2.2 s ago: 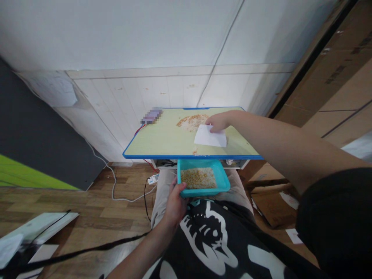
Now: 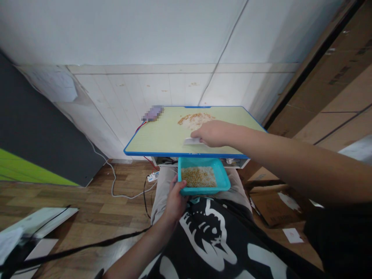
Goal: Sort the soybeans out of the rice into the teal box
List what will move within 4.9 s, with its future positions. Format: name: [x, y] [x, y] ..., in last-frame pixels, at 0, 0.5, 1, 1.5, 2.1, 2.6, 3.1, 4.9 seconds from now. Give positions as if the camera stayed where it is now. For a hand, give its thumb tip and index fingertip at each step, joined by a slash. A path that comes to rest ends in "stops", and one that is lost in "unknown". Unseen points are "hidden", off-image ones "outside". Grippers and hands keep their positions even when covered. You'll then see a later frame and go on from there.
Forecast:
white card: [194, 141] [198, 154] [216, 134] [229, 132] [230, 133] [230, 135] [230, 135] hidden
left hand: [187, 180]/[186, 173] [187, 180]/[184, 173] [187, 180]/[185, 172] [187, 180]/[186, 172] [183, 179]/[188, 173] [183, 178]/[188, 173] [183, 179]/[188, 173] [178, 182]/[178, 176]
right hand: [203, 140]/[195, 141] [212, 154]/[208, 155] [221, 134]/[218, 134] [233, 134]/[231, 128] stops

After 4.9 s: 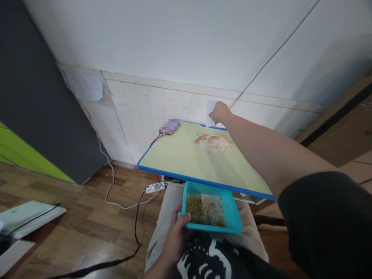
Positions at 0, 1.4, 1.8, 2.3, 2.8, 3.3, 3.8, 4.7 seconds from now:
teal plastic box: [210, 208] [205, 205] stops
white card: hidden [206, 132] [205, 132] [198, 123] [192, 128] [188, 130] [184, 133] [188, 144]
small bunch of soybeans: [199, 139] [199, 139] [199, 139] [199, 139] [199, 139] [199, 139] [195, 142] [194, 148]
left hand: [189, 211]/[185, 200] [184, 210]/[180, 198] [183, 210]/[179, 198] [183, 209]/[179, 198] [182, 209]/[178, 199] [183, 210]/[178, 198] [183, 210]/[178, 199] [186, 211]/[180, 198]

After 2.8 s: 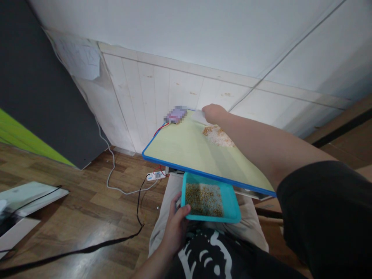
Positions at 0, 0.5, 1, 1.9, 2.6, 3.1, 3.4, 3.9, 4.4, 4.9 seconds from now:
teal plastic box: [209, 198] [209, 199] [210, 199] [211, 200] [209, 199] [207, 198] [201, 197] [199, 196] [207, 201] [215, 203]
white card: [199, 117] [196, 120] [190, 123] [195, 134] [202, 118] [194, 130] [185, 135] [180, 149] [194, 155] [207, 161]
small bunch of soybeans: [206, 131] [206, 131] [202, 132] [202, 140] [202, 141] [202, 141] [191, 150] hidden hidden hidden
left hand: [188, 203]/[182, 191] [189, 204]/[182, 190] [190, 205]/[182, 191] [193, 206]/[185, 191] [191, 206]/[183, 191] [188, 205]/[183, 190] [181, 203]/[178, 192] [178, 202]/[176, 191] [189, 207]/[185, 192] [196, 204]/[196, 194]
right hand: [207, 117]/[205, 115] [203, 120]/[201, 118] [199, 122]/[196, 122] [203, 128]/[202, 129] [211, 117]/[208, 114] [204, 130]/[199, 130] [193, 133]/[184, 135] [194, 143]/[182, 145] [210, 149]/[197, 151] [224, 155]/[212, 157]

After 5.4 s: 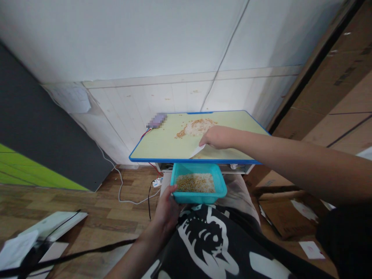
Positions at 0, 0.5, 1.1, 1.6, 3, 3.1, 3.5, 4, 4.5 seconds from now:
white card: [197, 150] [203, 151] [193, 125] hidden [186, 139] [187, 139] [192, 140] [183, 134] [169, 149]
right hand: [209, 142]/[200, 147] [213, 143]/[204, 148] [201, 123]/[196, 121] unknown

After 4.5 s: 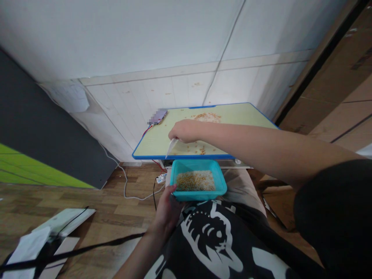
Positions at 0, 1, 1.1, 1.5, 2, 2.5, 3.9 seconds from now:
white card: [172, 146] [194, 134] [192, 126] [194, 124] [197, 124] [197, 127] [196, 129]
right hand: [179, 137]/[174, 142] [201, 126]/[197, 130] [200, 122]/[195, 125] [204, 124]/[196, 122] [207, 125]/[199, 122] [207, 128]/[199, 126] [207, 131]/[200, 130]

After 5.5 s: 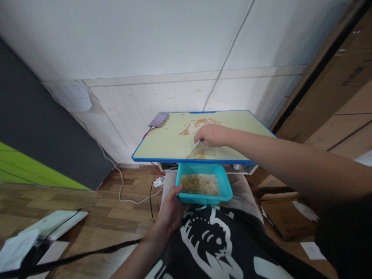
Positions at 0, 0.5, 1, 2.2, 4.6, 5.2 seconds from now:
white card: [194, 148] [201, 148] [207, 146] [204, 145] hidden [230, 147]
right hand: [202, 141]/[195, 146] [209, 138]/[202, 144] [215, 138]/[207, 143] [214, 146]/[210, 147] unknown

